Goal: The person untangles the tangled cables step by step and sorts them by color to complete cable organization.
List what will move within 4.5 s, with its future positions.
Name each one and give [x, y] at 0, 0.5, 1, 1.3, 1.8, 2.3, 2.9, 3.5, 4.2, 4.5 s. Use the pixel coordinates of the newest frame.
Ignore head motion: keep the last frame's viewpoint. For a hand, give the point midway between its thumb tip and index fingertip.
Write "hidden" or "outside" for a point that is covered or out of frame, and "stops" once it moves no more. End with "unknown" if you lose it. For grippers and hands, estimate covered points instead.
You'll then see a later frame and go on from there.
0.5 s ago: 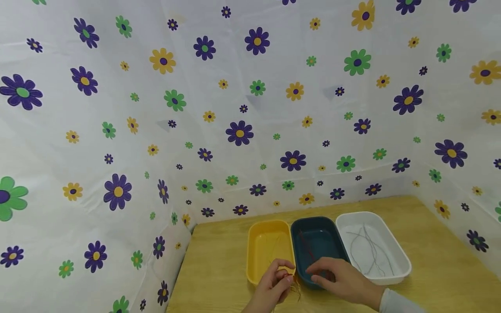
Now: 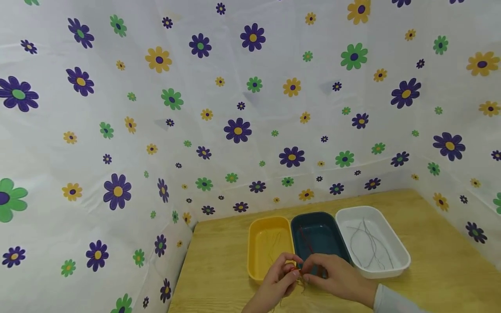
bundle of tangled cables: [301, 278] [303, 282] [307, 285] [305, 289] [302, 295] [300, 297] [298, 297] [287, 290] [289, 288] [282, 291]
red cable: hidden hidden hidden [310, 276] [316, 267] [323, 263] [328, 263] [328, 274] [327, 276] [321, 250]
left hand: [289, 258] [290, 261] [295, 265] [294, 268] [290, 272] [290, 276] [288, 276] [282, 271] [283, 267] [278, 272]
right hand: [292, 266] [295, 269] [300, 271] [304, 270] [318, 263] [328, 257] [339, 254] [351, 270] [347, 268] [340, 245]

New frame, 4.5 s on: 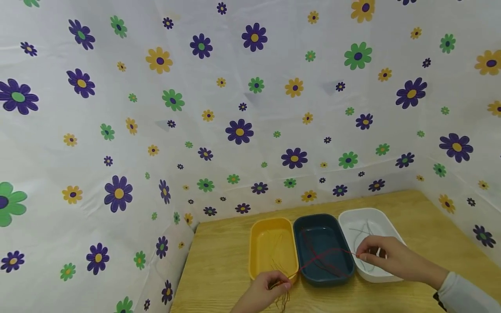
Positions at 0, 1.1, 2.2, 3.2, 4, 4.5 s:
bundle of tangled cables: [284, 295] [279, 302] [293, 292] [296, 294] [295, 300] [294, 300]
red cable: hidden hidden hidden hidden [304, 270] [311, 260]
left hand: [281, 276] [273, 280] [283, 269] [288, 268] [286, 278] [285, 279]
right hand: [344, 249] [320, 255] [288, 269] [285, 277] [298, 266] [309, 254]

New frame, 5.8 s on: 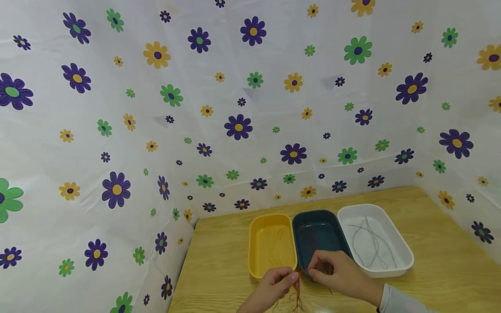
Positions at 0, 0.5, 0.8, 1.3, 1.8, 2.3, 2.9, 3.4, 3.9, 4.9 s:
bundle of tangled cables: [297, 294] [302, 295] [294, 295] [284, 296] [285, 291] [272, 280] [286, 298] [286, 298] [280, 292] [315, 311]
red cable: [305, 270] [310, 269] [310, 272] [315, 284] [314, 275] [308, 248] [314, 231] [312, 246] [310, 249] hidden
left hand: [287, 271] [292, 275] [284, 275] [277, 278] [277, 271] [265, 258] [279, 277] [279, 279] [278, 274] [307, 287]
right hand: [298, 264] [302, 263] [309, 266] [329, 279] [327, 269] [323, 243] [317, 241] [316, 253] [309, 254] [310, 296]

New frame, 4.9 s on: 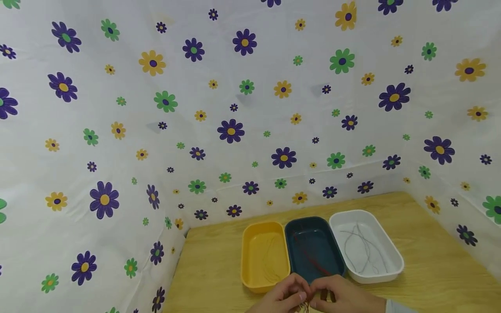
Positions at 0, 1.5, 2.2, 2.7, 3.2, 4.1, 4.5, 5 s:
bundle of tangled cables: [304, 305] [296, 299] [290, 288] [284, 284] [284, 291] [285, 290] [286, 290] [282, 288]
red cable: hidden [315, 267] [316, 262] [315, 273] [318, 282] [322, 277] [322, 276] [323, 250]
left hand: [296, 282] [288, 278] [283, 269] [278, 267] [279, 273] [278, 270] [279, 270] [274, 266]
right hand: [298, 291] [314, 261] [321, 250] [327, 265] [330, 275] [341, 270] [342, 268] [342, 251]

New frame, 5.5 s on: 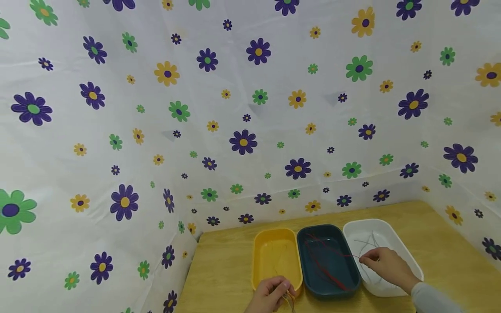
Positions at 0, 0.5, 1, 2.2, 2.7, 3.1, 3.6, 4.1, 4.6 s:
bundle of tangled cables: [290, 299] [288, 300] [290, 299] [313, 307] [314, 307] [316, 312] [309, 309] [302, 307] [294, 305]
red cable: [331, 249] [326, 256] [329, 258] hidden hidden hidden hidden hidden hidden
yellow cable: hidden hidden hidden hidden hidden [318, 311] [319, 296] [323, 285] [331, 271]
left hand: [282, 278] [281, 280] [284, 279] [303, 286] [306, 283] [307, 289] [303, 287] [296, 284] [289, 280]
right hand: [345, 252] [334, 260] [332, 264] [305, 289] [307, 297] [312, 300] [314, 292] [323, 282] [338, 272]

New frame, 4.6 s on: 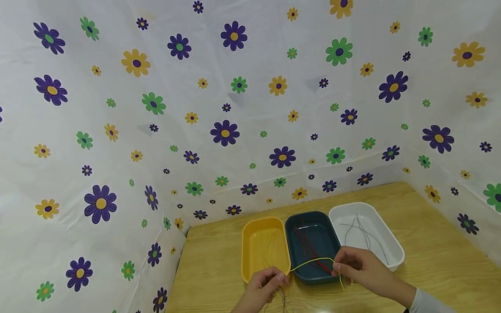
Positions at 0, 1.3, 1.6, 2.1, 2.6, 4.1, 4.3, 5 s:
bundle of tangled cables: [281, 294] [281, 297] [281, 294] [286, 300] [278, 300] [284, 288] [291, 291] [293, 294]
yellow cable: [315, 259] [316, 280] [310, 259] [273, 235] [263, 252] hidden hidden hidden
left hand: [276, 270] [276, 276] [278, 272] [282, 278] [273, 281] [271, 267] [277, 268] [282, 273]
right hand: [321, 260] [333, 278] [321, 257] [276, 241] [265, 256] [274, 275] [279, 276] [293, 269]

